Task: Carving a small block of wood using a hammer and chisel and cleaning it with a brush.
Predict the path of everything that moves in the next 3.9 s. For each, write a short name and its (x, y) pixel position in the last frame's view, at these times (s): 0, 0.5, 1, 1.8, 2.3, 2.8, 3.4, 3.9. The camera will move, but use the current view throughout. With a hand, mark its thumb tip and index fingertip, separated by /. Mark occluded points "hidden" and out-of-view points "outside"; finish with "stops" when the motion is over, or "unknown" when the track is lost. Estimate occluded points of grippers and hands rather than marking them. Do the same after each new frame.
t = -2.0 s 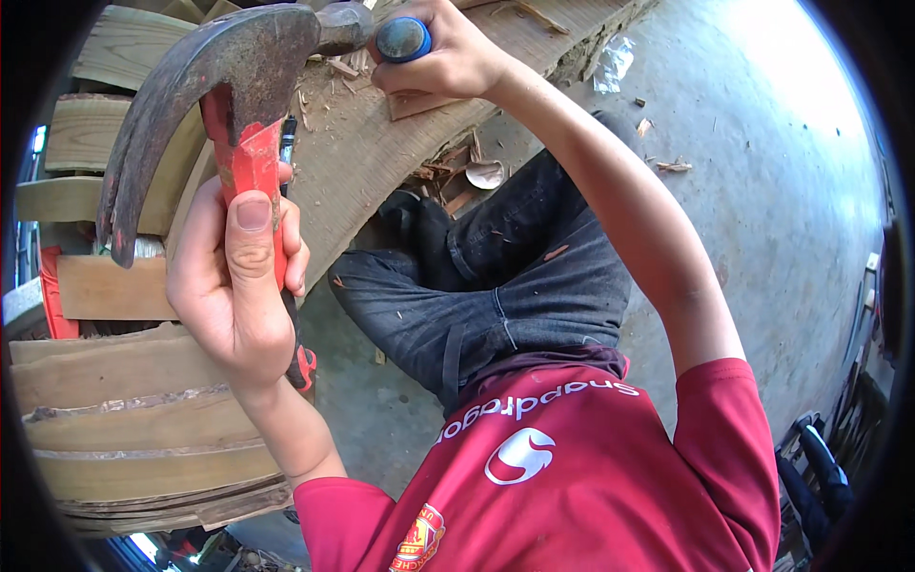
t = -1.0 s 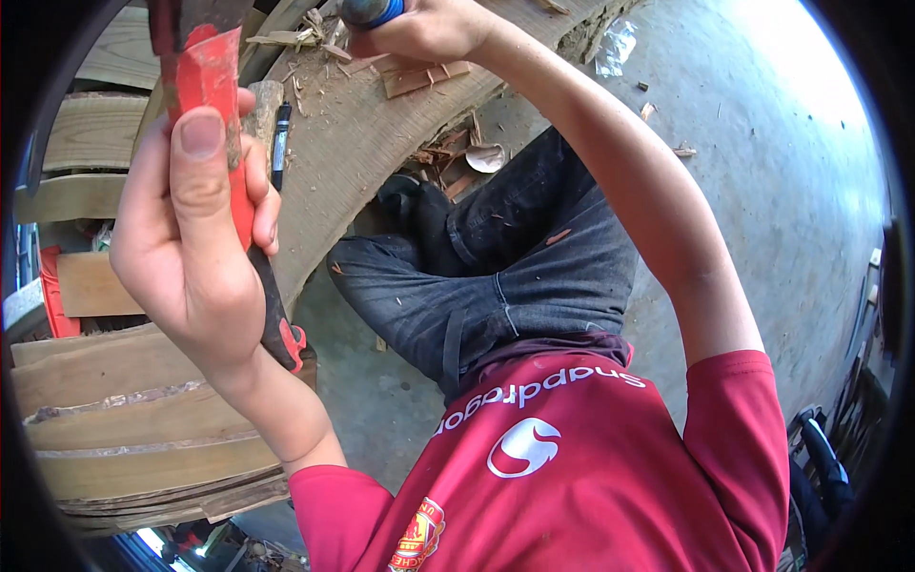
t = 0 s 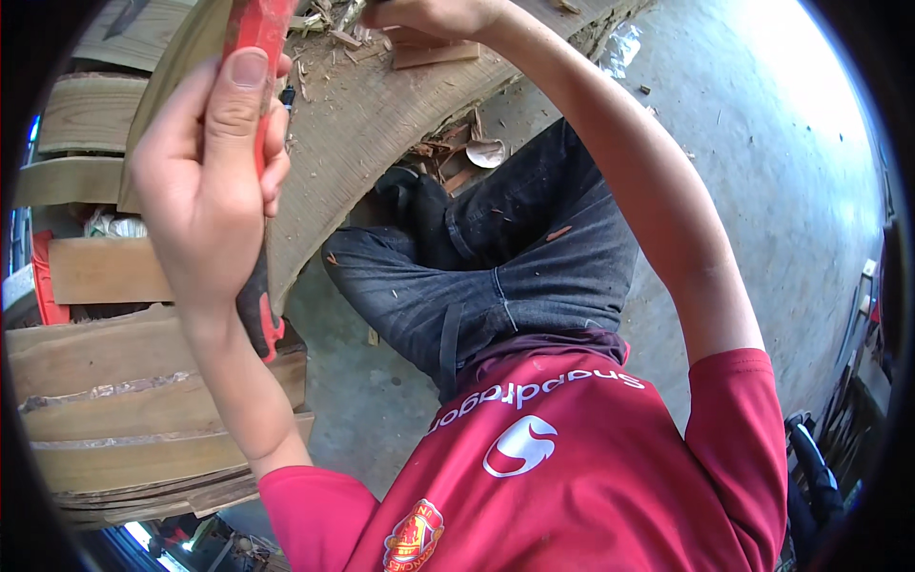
red and black claw hammer: (262, 136) (214, 139) (162, 141) (223, 142) (310, 106) (335, 153) (305, 181) (305, 181)
blue-handled chisel: hidden hidden hidden hidden outside (491, 12) (492, 66) (565, 103)
L-shaped carved wood block: (435, 49) (435, 49) (435, 49) (435, 49) (435, 49) (435, 49) (413, 63) (452, 116)
left hand: (235, 67)/(277, 69) (161, 50)/(225, 39) (165, 34)/(224, 24) (207, 32)/(256, 45) (313, 100)/(311, 114) (378, 101)/(359, 98) (454, 123)/(419, 83) (295, 150)/(297, 129)
right hand: (360, 20)/(379, 6) outside outside outside outside (450, 21)/(470, 13) (447, 81)/(472, 75) (495, 115)/(509, 120)

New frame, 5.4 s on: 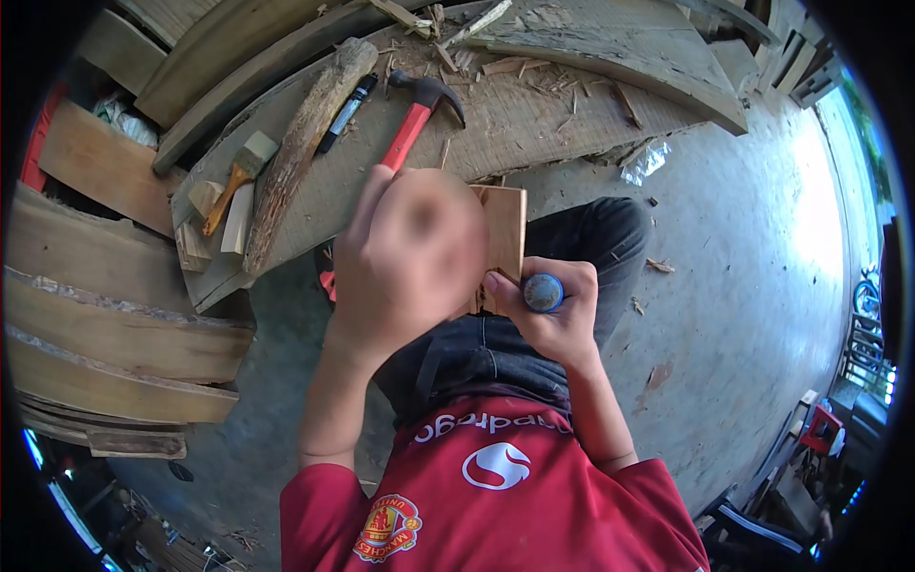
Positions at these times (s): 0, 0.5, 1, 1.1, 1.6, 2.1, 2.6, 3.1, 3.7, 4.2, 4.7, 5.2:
blue-handled chisel: (542, 292) (551, 276) (545, 286) (536, 290) (566, 280) (550, 308) (548, 296) (596, 286) (597, 286) (365, 310) (454, 140) (465, 147)
L-shaped carved wood block: (496, 243) (496, 235) (496, 232) (489, 232) (520, 222) (524, 244) (483, 193) (495, 143) (501, 148) (500, 151) (498, 148) (508, 129)
left hand: (458, 224)/(464, 197) (461, 291)/(474, 248) (461, 300)/(476, 245) (461, 289)/(484, 222) (485, 270)/(469, 244) (463, 223)/(459, 212) (440, 168)/(437, 167) (456, 130)/(451, 128) (470, 266)/(465, 249) (393, 306)/(389, 332) (470, 139)/(457, 143) (482, 146)/(466, 146)
right hand: (492, 279)/(502, 290) (501, 261)/(504, 274) (499, 261)/(505, 269) (498, 261)/(505, 265) (519, 252)/(518, 257) (494, 279)/(496, 265) (502, 273)/(502, 290) (560, 254)/(561, 278) (558, 269)/(576, 292) (533, 147)/(549, 136) (524, 143)/(531, 135) (517, 137)/(523, 139)

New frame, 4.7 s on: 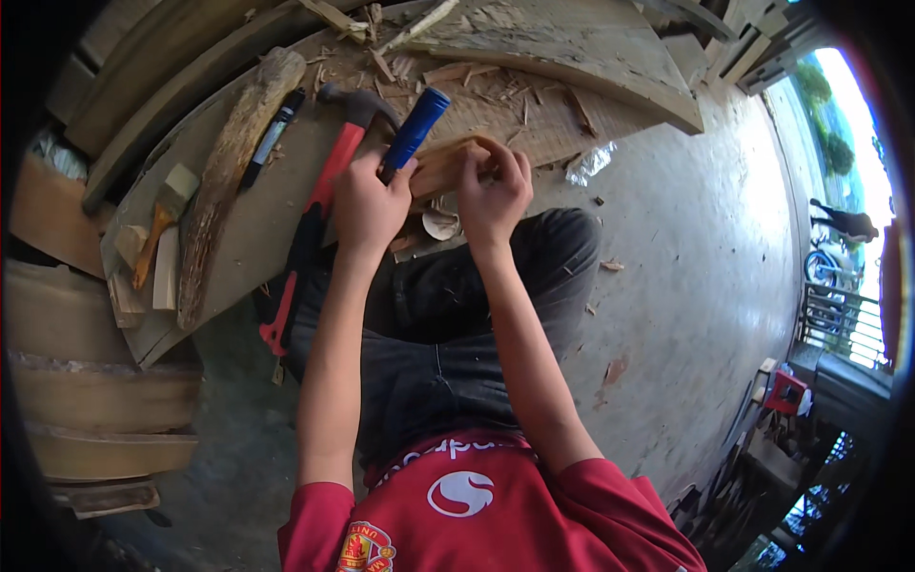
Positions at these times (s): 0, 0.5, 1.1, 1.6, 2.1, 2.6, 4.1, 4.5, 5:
blue-handled chisel: (395, 160) (407, 167) (331, 387) (314, 383) (308, 388) (307, 387) (363, 151) (395, 118) (392, 109)
L-shaped carved wood block: (443, 166) (454, 144) (456, 154) (456, 154) (456, 154) (456, 154) (414, 178) (412, 174) (404, 173)
left hand: (413, 159)/(398, 162) (426, 165)/(408, 165) (338, 379)/(325, 376) (321, 380)/(316, 385) (316, 377)/(313, 385) (316, 379)/(313, 388) (421, 125)/(382, 158) (442, 103)/(411, 127) (436, 102)/(409, 121)
right hand: (471, 158)/(480, 149) (464, 152)/(471, 154) (493, 361)/(488, 326) (501, 338)/(498, 322) (436, 291)/(436, 251) (485, 196)/(486, 175) (389, 229)/(413, 193) (383, 223)/(413, 207) (378, 225)/(402, 204)

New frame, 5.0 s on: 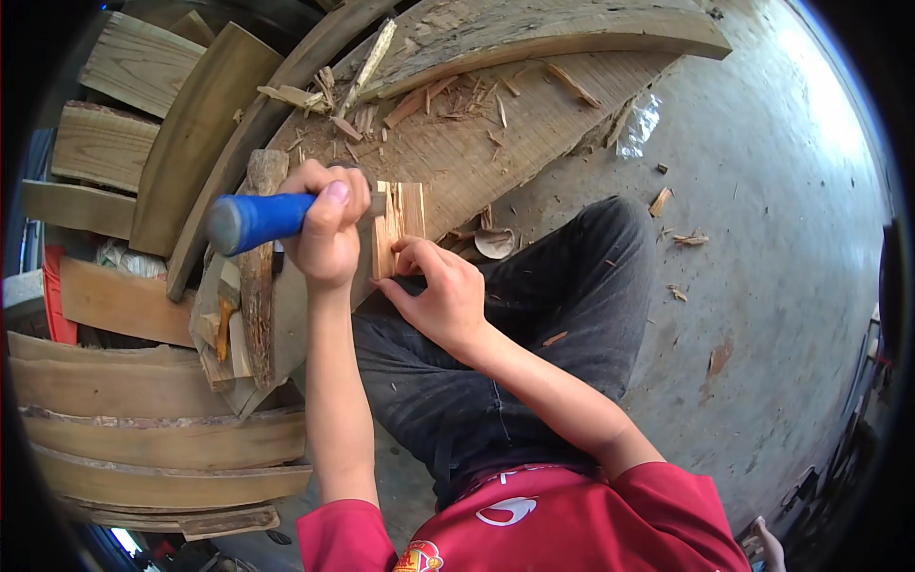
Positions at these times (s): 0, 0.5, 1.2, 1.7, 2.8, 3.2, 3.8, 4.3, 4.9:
blue-handled chisel: (303, 213) (293, 191) (275, 393) (367, 412) (408, 402) (403, 403) (405, 399) (222, 415) (224, 389)
L-shaped carved wood block: (399, 227) (401, 228) (420, 223) (390, 135) (307, 138) stops
long smooth pale wood wedge: (240, 345) (240, 345) (240, 345) (240, 345) (226, 352) (206, 319) (435, 135) (425, 139) (425, 139)
left hand: (337, 185)/(330, 209) (325, 162)/(317, 196) (282, 380)/(298, 386) (369, 398)/(371, 406) (412, 383)/(407, 388) (406, 383)/(405, 392) (409, 385)/(404, 392) (215, 395)/(224, 393) (225, 372)/(233, 380)
right hand: (388, 284)/(403, 259) (385, 280)/(407, 260) (410, 266)/(425, 241) (422, 139)/(416, 123) (242, 352)/(218, 351) (188, 304)/(174, 260) (472, 149)/(479, 114) (518, 291)/(517, 290) (510, 319)/(511, 318)

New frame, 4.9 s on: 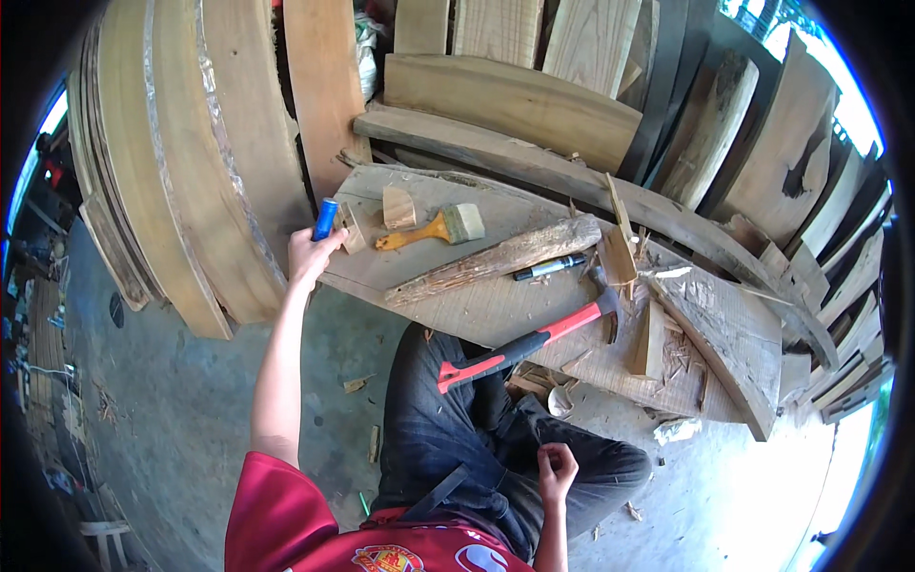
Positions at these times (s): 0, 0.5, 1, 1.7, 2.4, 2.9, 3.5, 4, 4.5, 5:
blue-handled chisel: (320, 235) (328, 254) (499, 441) (536, 425) (545, 446) (540, 451) (532, 455) (522, 467) (507, 470) (501, 479)
short ridged wood wedge: (347, 230) (376, 241) (562, 406) (567, 443) (578, 444) (579, 442) (583, 437) (563, 433) (546, 440) (543, 450)
left hand: (343, 230)/(335, 242) (357, 247)/(355, 254) (509, 440)/(516, 414) (543, 433)/(532, 431) (548, 463)/(547, 449) (539, 472)/(538, 452) (538, 469)/(541, 447) (524, 467)/(541, 448) (518, 470)/(529, 458) (518, 481)/(522, 469)
right hand: (541, 451)/(542, 451) (517, 454)/(518, 452) (545, 431)/(545, 377) (530, 467)/(567, 413) (582, 472)/(561, 408) (585, 464)/(567, 410) (582, 454)/(594, 418) (565, 439)/(567, 418) (544, 444)/(545, 430) (541, 453)/(547, 437)

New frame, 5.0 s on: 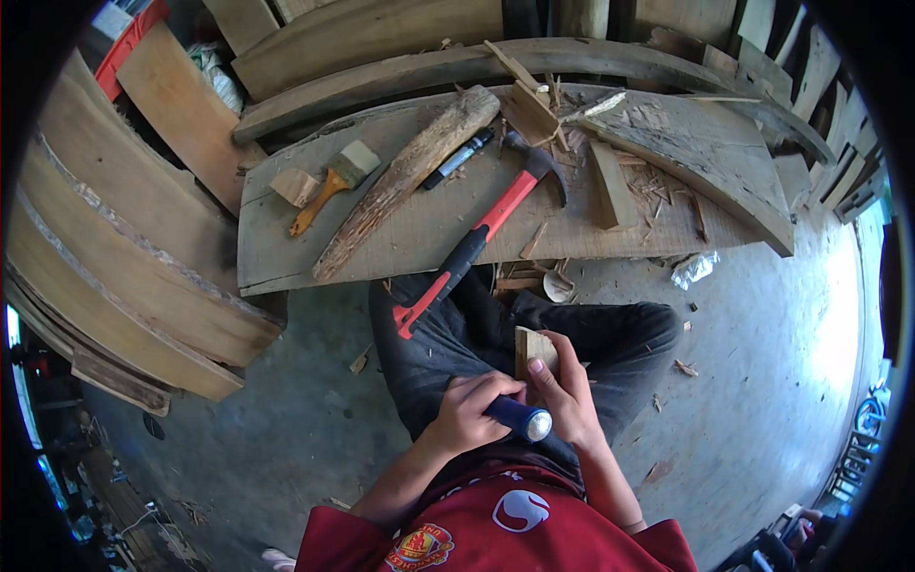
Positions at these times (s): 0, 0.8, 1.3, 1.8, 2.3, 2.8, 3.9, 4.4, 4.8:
blue-handled chisel: (496, 408) (491, 383) (477, 359) (463, 363) (462, 367) (467, 371) (369, 183) stops
short ridged wood wedge: (535, 355) (541, 338) (535, 346) (535, 348) (536, 362) (535, 365) (561, 180) stops
left hand: (523, 399)/(519, 386) (507, 383)/(503, 368) (495, 363)/(481, 363) (487, 361)/(479, 354) (485, 368)/(477, 362) (487, 375)/(485, 371) (343, 313)/(341, 305) (294, 370)/(295, 370) (337, 224)/(330, 212)
right hand: (532, 360)/(537, 337) (525, 353)/(543, 325) (509, 364)/(548, 330) (509, 367)/(548, 330) (510, 375)/(544, 336) (508, 382)/(539, 339) (723, 342)/(726, 334) (696, 309)/(664, 326) (693, 324)/(654, 360)

